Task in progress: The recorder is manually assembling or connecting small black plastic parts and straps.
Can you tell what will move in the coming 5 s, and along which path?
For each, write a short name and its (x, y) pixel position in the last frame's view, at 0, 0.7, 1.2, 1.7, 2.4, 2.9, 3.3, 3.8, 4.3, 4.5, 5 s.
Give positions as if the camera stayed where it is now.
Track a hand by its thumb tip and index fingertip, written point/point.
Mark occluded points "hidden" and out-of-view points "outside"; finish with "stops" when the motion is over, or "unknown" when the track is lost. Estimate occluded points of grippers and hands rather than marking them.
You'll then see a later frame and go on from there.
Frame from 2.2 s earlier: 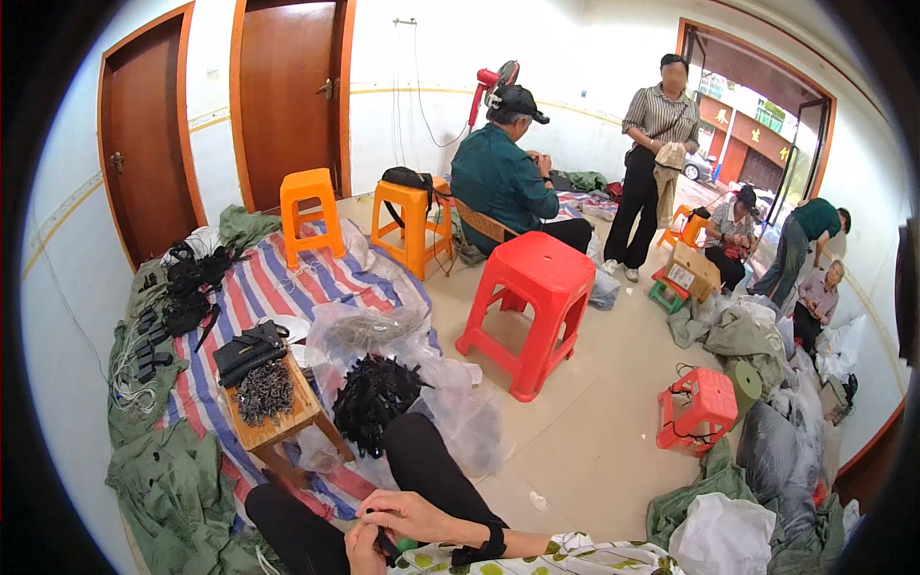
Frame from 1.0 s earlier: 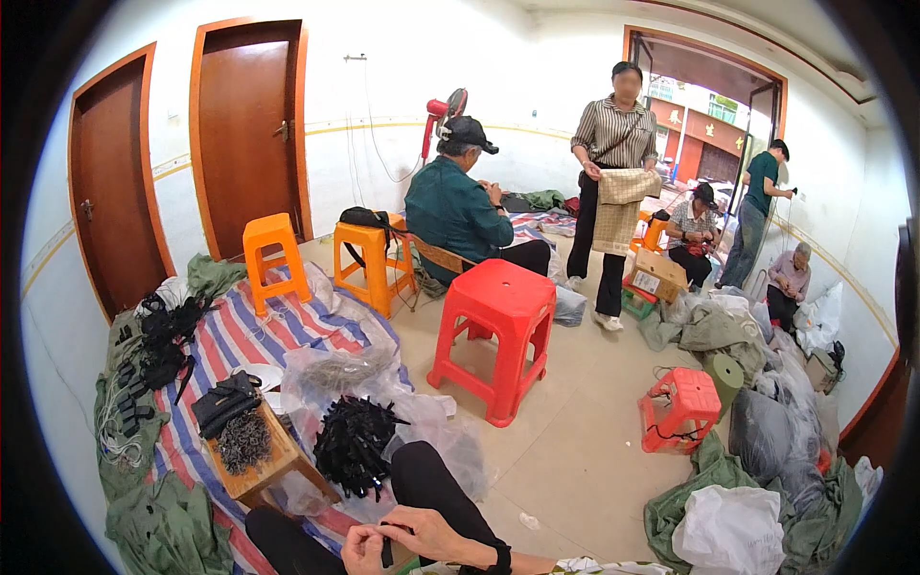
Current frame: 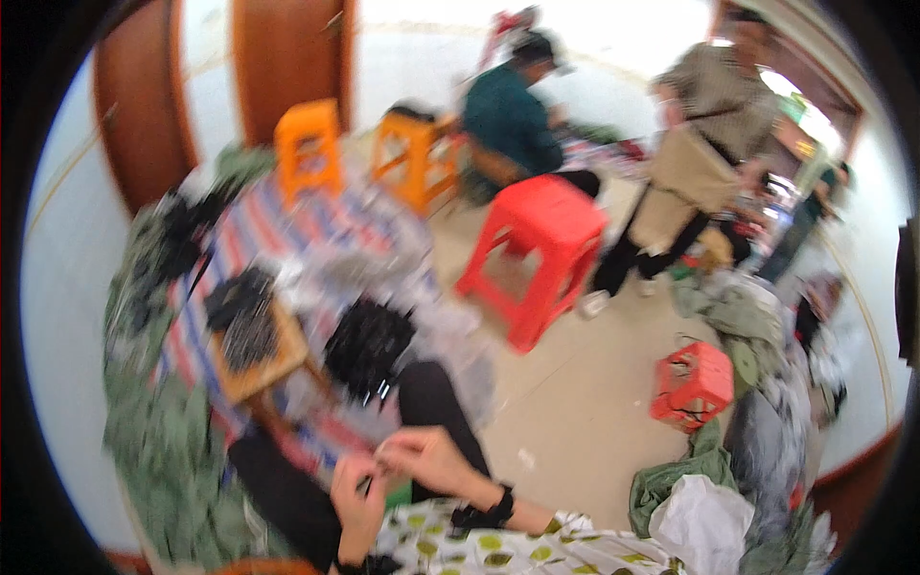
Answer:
short black strap with metal clasp: (367, 483) (378, 469) (369, 473) (372, 476) (375, 485) (378, 484) (376, 513) (373, 468) (382, 467) stops
left hand: (378, 474)/(373, 475) (383, 481)/(370, 475) (379, 472)/(379, 469) (377, 475)/(387, 471) (366, 479)/(385, 478) (365, 477)/(386, 487) (369, 495)/(387, 501) (383, 474)/(363, 463) (388, 479)/(376, 476) stops
right hand: (387, 455)/(382, 455) (381, 452)/(376, 451) (379, 462)/(375, 456) (377, 451)/(368, 457) (367, 467)/(362, 465) (367, 466)/(360, 474) (366, 474)/(361, 488) (379, 453)/(375, 451) (382, 446)/(375, 453) (382, 449)/(377, 452) (388, 443)/(381, 449)

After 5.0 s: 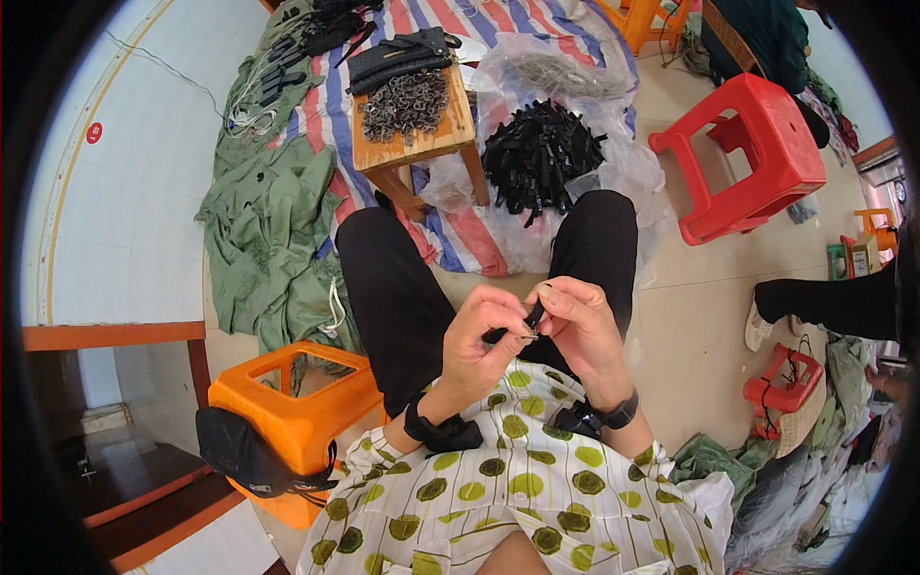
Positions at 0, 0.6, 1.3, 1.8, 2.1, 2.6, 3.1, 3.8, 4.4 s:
short black strap with metal clasp: (532, 318) (539, 320) (536, 314) (529, 313) (515, 333) (532, 322) (525, 323) (528, 312) (530, 310)
left hand: (529, 334)/(519, 327) (538, 337)/(532, 331) (531, 329)/(527, 325) (527, 328)/(524, 322) (505, 315)/(517, 318) (527, 323)/(547, 337) (515, 325)/(538, 329) (525, 324)/(507, 292) (523, 328)/(517, 320)
right hand: (549, 292)/(535, 295) (555, 291)/(541, 296) (557, 288)/(541, 293) (547, 290)/(533, 294) (537, 302)/(527, 299) (540, 292)/(518, 306) (540, 284)/(523, 307) (538, 288)/(533, 290) (552, 284)/(535, 291)

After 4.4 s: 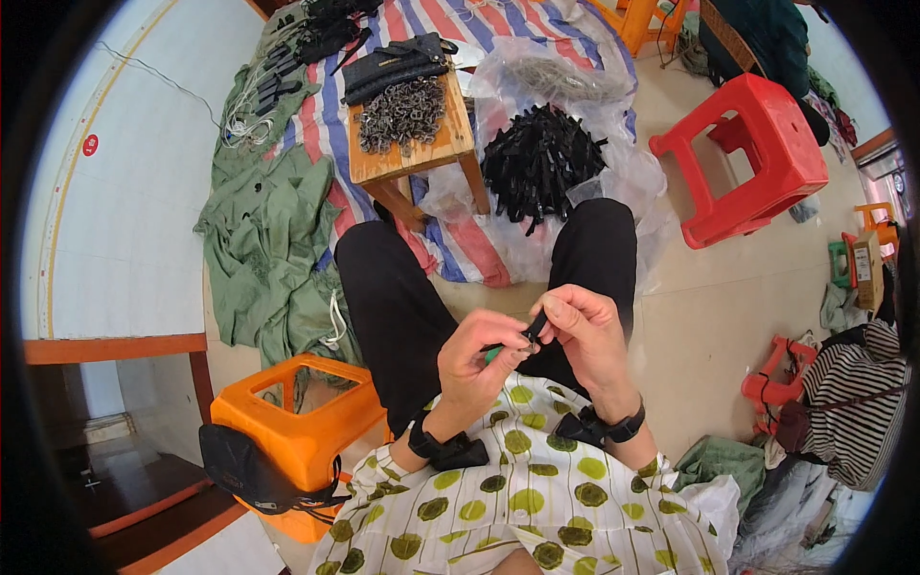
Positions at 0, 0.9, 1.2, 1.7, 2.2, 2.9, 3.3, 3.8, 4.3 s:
right hand: (555, 302)/(538, 310) (548, 308)/(534, 314) (546, 312)/(534, 312) (547, 314)/(533, 312) (546, 315)/(536, 312) (535, 330)/(533, 320) (529, 341)/(528, 323) (532, 342)/(527, 327) (536, 347)/(534, 320)

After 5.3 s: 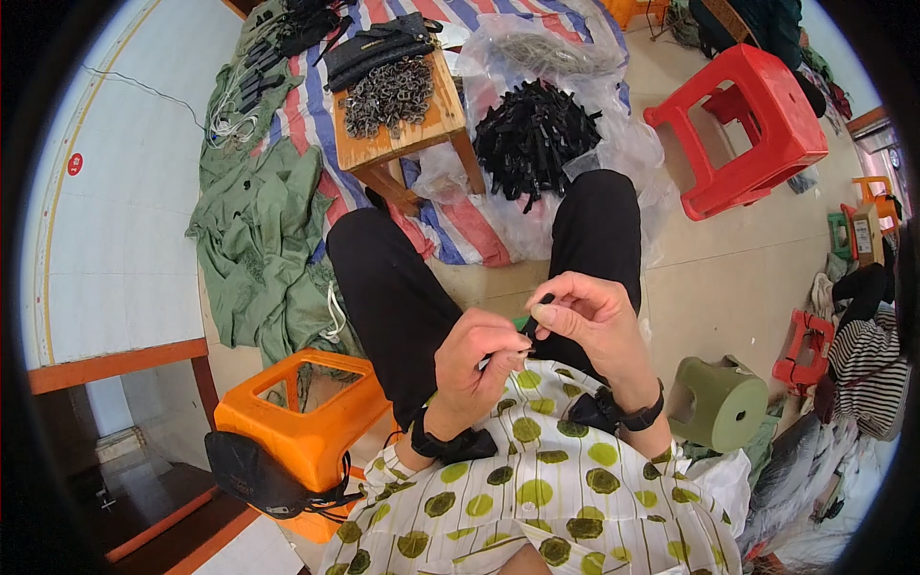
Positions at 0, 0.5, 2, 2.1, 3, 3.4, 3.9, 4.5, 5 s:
short black strap with metal clasp: (532, 325) (530, 331) (527, 332) (527, 332) (507, 330) (506, 324) (491, 341) (527, 318) (527, 322)
left hand: (517, 345)/(516, 338) (515, 348)/(517, 344) (515, 349)/(515, 343) (514, 350)/(514, 346) (506, 334)/(497, 327) (504, 329)/(497, 320) (466, 323)/(493, 332) (529, 334)/(513, 313) (534, 329)/(511, 325)
right hand: (541, 314)/(531, 306) (539, 322)/(529, 314) (535, 328)/(528, 319) (536, 329)/(529, 320) (528, 327)/(524, 313) (521, 329)/(521, 313) (520, 325)/(518, 310) (559, 311)/(551, 302) (552, 308)/(552, 294)

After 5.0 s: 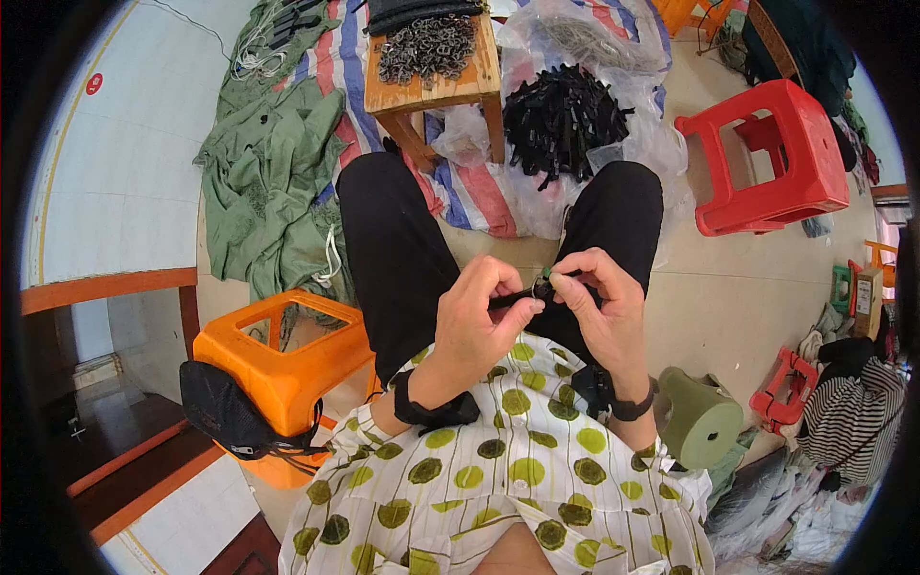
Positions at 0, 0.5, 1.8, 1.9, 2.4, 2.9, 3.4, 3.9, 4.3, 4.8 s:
short black strap with metal clasp: (530, 292) (534, 288) (541, 285) (542, 294) (550, 300) (551, 294) (541, 272) (527, 283) (536, 264) (527, 266)
left hand: (537, 301)/(515, 292) (527, 307)/(523, 302) (527, 300)/(532, 312) (525, 303)/(530, 313) (526, 302)/(526, 314) (530, 310)/(530, 321) (532, 303)/(535, 302) (521, 282)/(528, 267) (519, 283)/(526, 267) (510, 276)/(519, 257)
right hand: (559, 282)/(561, 269) (551, 283)/(552, 280) (557, 280)/(551, 277) (558, 278)/(551, 284) (559, 283)/(541, 299) (572, 261)/(567, 259) (553, 283)/(547, 278) (539, 299)/(537, 288) (549, 285)/(539, 284) (531, 281)/(527, 288)

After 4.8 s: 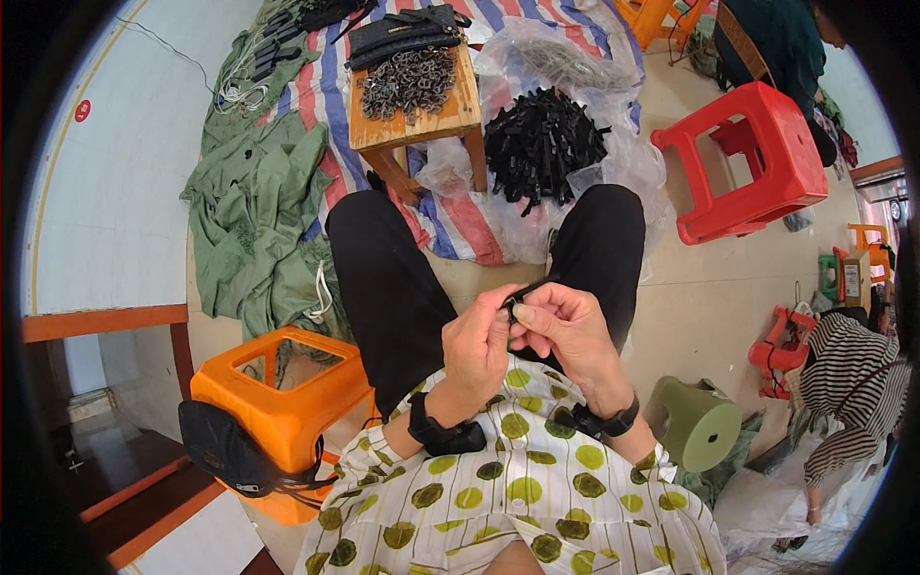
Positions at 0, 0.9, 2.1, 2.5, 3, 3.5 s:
short black strap with metal clasp: (520, 295) (516, 297) (527, 310) (485, 338) (521, 315) (526, 285)
left hand: (505, 306)/(512, 287) (516, 314)/(510, 288) (534, 331)/(522, 330) (485, 340)/(486, 341) (510, 326)/(520, 324) (507, 310)/(521, 303)
right hand: (525, 309)/(521, 316) (519, 310)/(521, 310) (541, 318)/(536, 315) (497, 337)/(497, 344) (534, 300)/(537, 307) (552, 272)/(537, 292)

